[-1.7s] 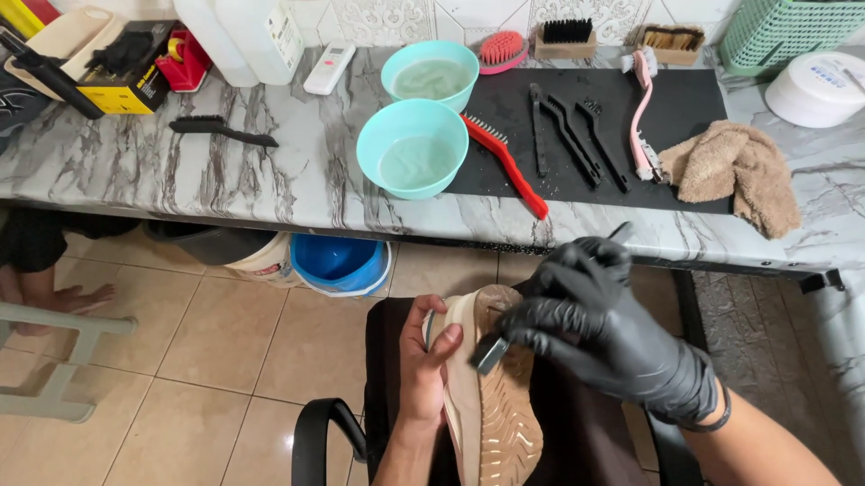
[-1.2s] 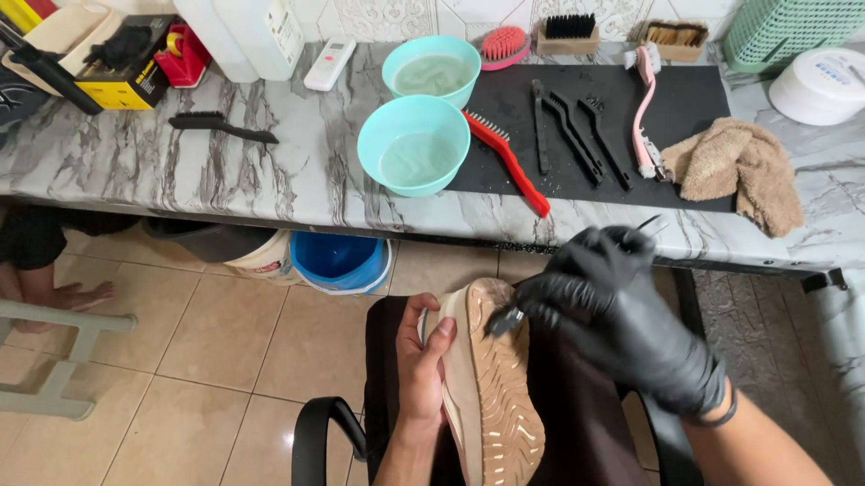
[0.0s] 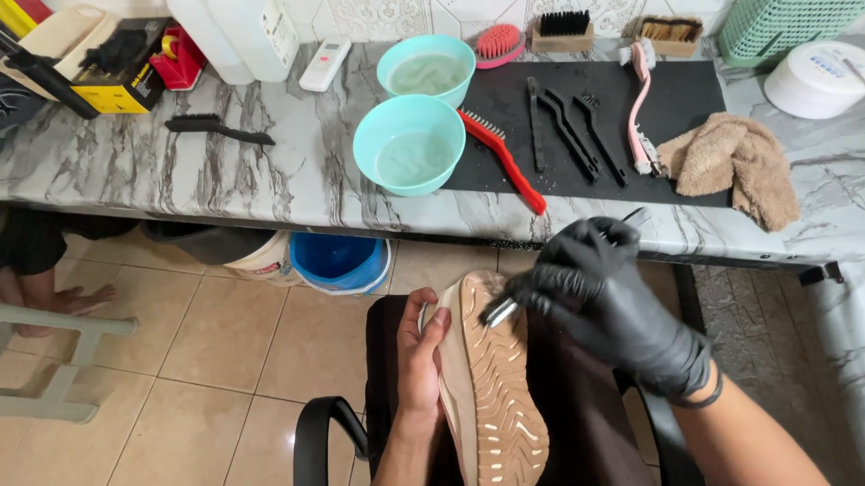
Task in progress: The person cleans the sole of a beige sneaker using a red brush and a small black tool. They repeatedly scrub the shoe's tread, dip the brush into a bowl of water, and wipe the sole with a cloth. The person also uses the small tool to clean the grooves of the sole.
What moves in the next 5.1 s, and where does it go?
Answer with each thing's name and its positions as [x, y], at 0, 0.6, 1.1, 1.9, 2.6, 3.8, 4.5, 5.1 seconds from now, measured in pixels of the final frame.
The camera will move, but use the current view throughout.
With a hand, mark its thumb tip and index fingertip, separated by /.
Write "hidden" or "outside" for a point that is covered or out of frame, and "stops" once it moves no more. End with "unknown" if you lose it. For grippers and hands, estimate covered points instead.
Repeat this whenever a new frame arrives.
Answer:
small black detailing brush: [560, 269] [563, 275] [566, 254] [564, 262] [540, 281] [540, 298] [559, 285] [580, 235]
left hand: [444, 312]/[435, 301] [424, 327]/[410, 312] [423, 319]/[428, 307] [432, 315]/[428, 304] [436, 313]/[427, 302] [429, 312]/[421, 302] [410, 320]/[405, 306] [414, 315]/[417, 303]
right hand: [521, 302]/[509, 287] [529, 286]/[523, 277] [535, 275]/[521, 264] [516, 311]/[501, 311] [508, 313]/[492, 320] [507, 320]/[500, 314] [525, 309]/[510, 299] [531, 290]/[523, 284]

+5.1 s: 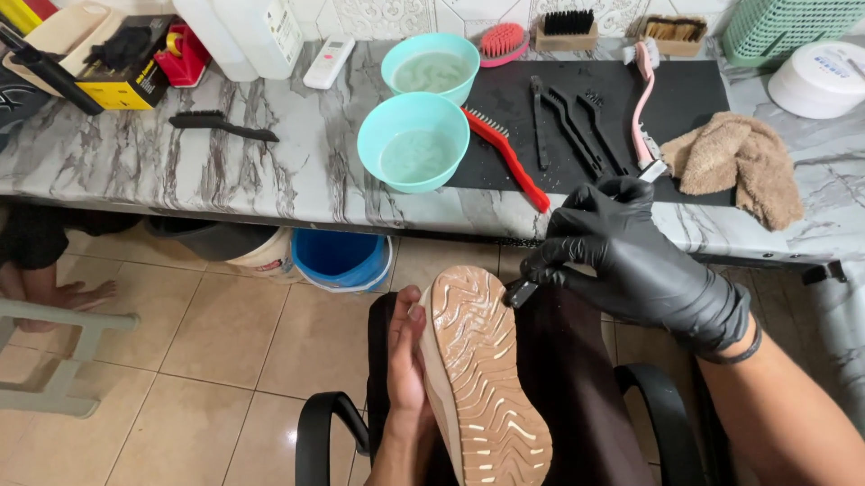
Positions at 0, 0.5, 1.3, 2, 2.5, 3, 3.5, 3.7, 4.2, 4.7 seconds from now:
beige sneaker with brown sole: [482, 378] [480, 381] [489, 380] [488, 370] [466, 339] [435, 312] [438, 317] [445, 324] [460, 356] [491, 367]
small black detailing brush: [584, 234] [591, 239] [587, 211] [544, 239] [514, 201] [484, 48] [483, 43] [477, 78] [494, 135] [570, 302]
left hand: [417, 313]/[420, 301] [410, 311]/[418, 300] [426, 314]/[428, 302] [427, 301]/[429, 292] [405, 282]/[410, 275] [378, 277]/[388, 270] [382, 287]/[385, 278] [387, 287]/[389, 280] [381, 302]/[380, 295] [428, 296]/[422, 292]
right hand: [535, 288]/[527, 282] [539, 278]/[527, 278] [509, 237]/[555, 252] [481, 264]/[494, 261] [460, 219]/[494, 225] [493, 59]/[474, 46] [490, 59]/[464, 45] [474, 86]/[448, 82] [494, 154]/[471, 142] [537, 319]/[530, 315]

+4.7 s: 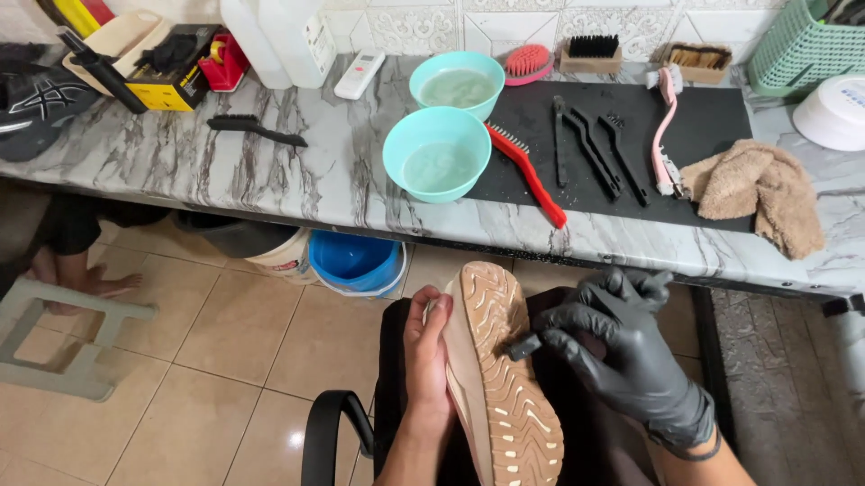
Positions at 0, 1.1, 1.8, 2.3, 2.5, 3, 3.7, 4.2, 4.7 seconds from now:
beige sneaker with brown sole: [500, 378] [495, 382] [483, 382] [485, 379] [493, 384] [496, 384] [497, 382] [499, 385] [486, 380]
small black detailing brush: [581, 317] [573, 284] [590, 289] [583, 295] [559, 311] [548, 311] [557, 302] [570, 291] [572, 318]
left hand: [441, 304]/[436, 299] [433, 308]/[431, 305] [409, 318]/[413, 305] [417, 311]/[414, 302] [428, 307]/[425, 301] [439, 305]/[441, 302] [439, 304]/[439, 301] [438, 305]/[437, 303] [416, 311]/[413, 307]
right hand: [548, 332]/[542, 328] [532, 308]/[524, 307] [550, 306]/[546, 296] [535, 327]/[522, 316] [525, 338]/[512, 335] [518, 336]/[497, 351] [523, 328]/[509, 338] [535, 330]/[520, 338] [535, 337]/[522, 331]

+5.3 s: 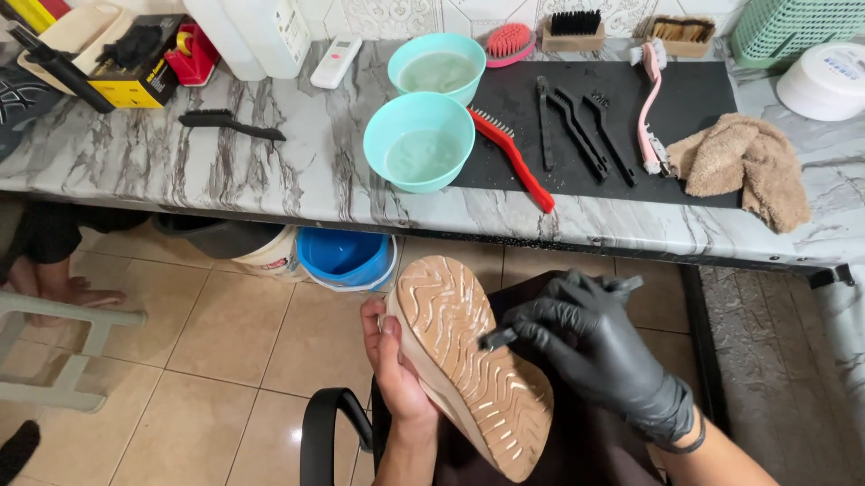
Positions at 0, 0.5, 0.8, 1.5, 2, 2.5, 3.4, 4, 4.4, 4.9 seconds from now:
beige sneaker with brown sole: [469, 364] [478, 363] [476, 366] [476, 362] [486, 368] [484, 364] [456, 318] [445, 305] [434, 326] [472, 317]
small black detailing brush: [557, 313] [555, 304] [561, 286] [585, 269] [532, 287] [535, 306] [506, 51] [473, 63] [530, 143] [559, 318]
left hand: [391, 322]/[385, 309] [398, 314]/[398, 301] [397, 312]/[397, 299] [393, 302]/[398, 292] [419, 285]/[419, 283] [409, 288]/[415, 282] [403, 294]/[400, 291] [394, 285]/[392, 283] [351, 286]/[357, 280] [396, 270]/[393, 269]
right hand: [525, 322]/[507, 321] [517, 322]/[497, 334] [525, 314]/[513, 303] [542, 290]/[530, 279] [506, 328]/[506, 327] [505, 335]/[493, 343] [507, 68]/[483, 52] [475, 70]/[446, 67] [520, 153]/[503, 131] [534, 327]/[530, 322]

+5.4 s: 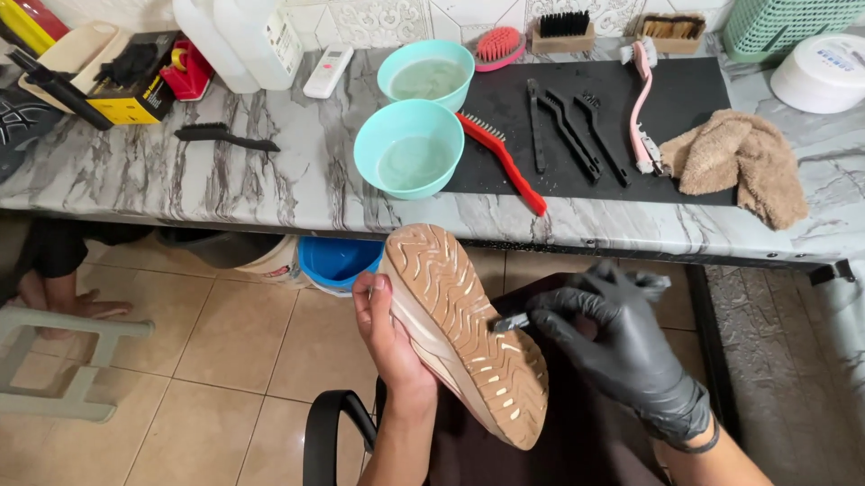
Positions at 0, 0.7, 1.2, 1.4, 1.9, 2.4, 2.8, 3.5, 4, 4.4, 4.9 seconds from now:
beige sneaker with brown sole: [459, 335] [464, 345] [478, 356] [481, 358] [471, 357] [447, 344] [433, 337] [411, 335] [396, 339] [406, 337] [409, 331]
small black detailing brush: [574, 304] [544, 329] [586, 279] [558, 277] [564, 271] [551, 318] [576, 309] [577, 310] [589, 304] [557, 327] [575, 301]
left hand: [379, 283]/[379, 280] [379, 290]/[381, 286] [397, 283]/[402, 282] [404, 280]/[408, 285] [390, 286]/[394, 279] [357, 310]/[355, 300] [344, 319]/[345, 307] [312, 325]/[328, 298] [283, 342]/[301, 277] [299, 334]/[314, 282] [305, 323]/[317, 273]
right hand: [533, 323]/[530, 318] [519, 325]/[517, 329] [535, 315]/[521, 306] [520, 321]/[509, 320] [526, 310]/[513, 304] [521, 326]/[511, 329] [530, 322]/[532, 331] [536, 316]/[529, 309] [551, 315]/[550, 311] [527, 338]/[519, 331] [535, 318]/[531, 314]

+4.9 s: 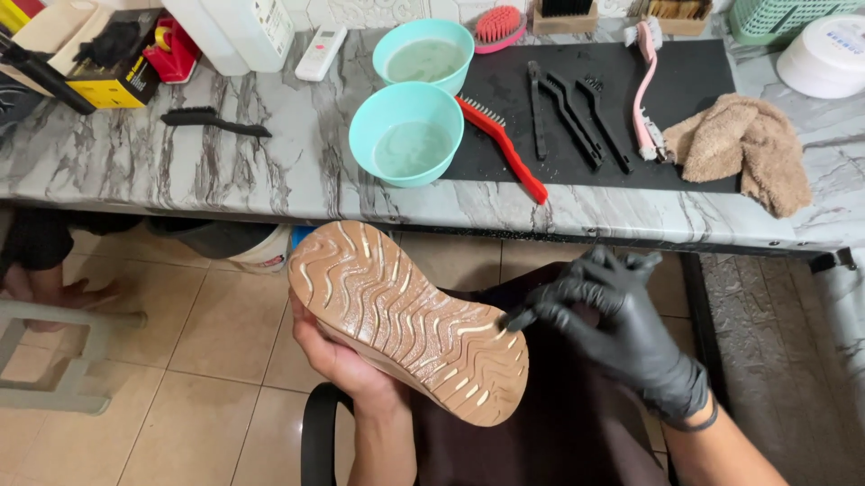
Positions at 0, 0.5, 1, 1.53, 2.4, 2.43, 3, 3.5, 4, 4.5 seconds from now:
beige sneaker with brown sole: [408, 324] [401, 320] [409, 318] [401, 326] [399, 323] [394, 324] [430, 323] [442, 296] [485, 285] [452, 274]
small black detailing brush: [577, 293] [574, 289] [563, 310] [590, 280] [541, 313] [552, 307] [641, 117] stops
tan fluffy cloth: [739, 147] [739, 147] [739, 147] [739, 147] [739, 147] [739, 147] [739, 147] [836, 128] [671, 274] [509, 329]
left hand: [301, 317]/[312, 265] [293, 297]/[297, 256] [294, 303]/[306, 258] [289, 318]/[297, 261] [300, 340]/[301, 309] [293, 339]/[296, 312] [340, 308]/[336, 290] [359, 228]/[362, 228] [424, 199]/[420, 197] [392, 219]/[392, 220]
right hand: [536, 310]/[533, 306] [535, 308]/[540, 311] [518, 321]/[519, 322] [546, 297]/[542, 292] [508, 311]/[491, 315] [516, 305]/[506, 304] [651, 122]/[662, 99] [856, 118]/outside [666, 257]/[701, 211] [533, 356]/[516, 344]

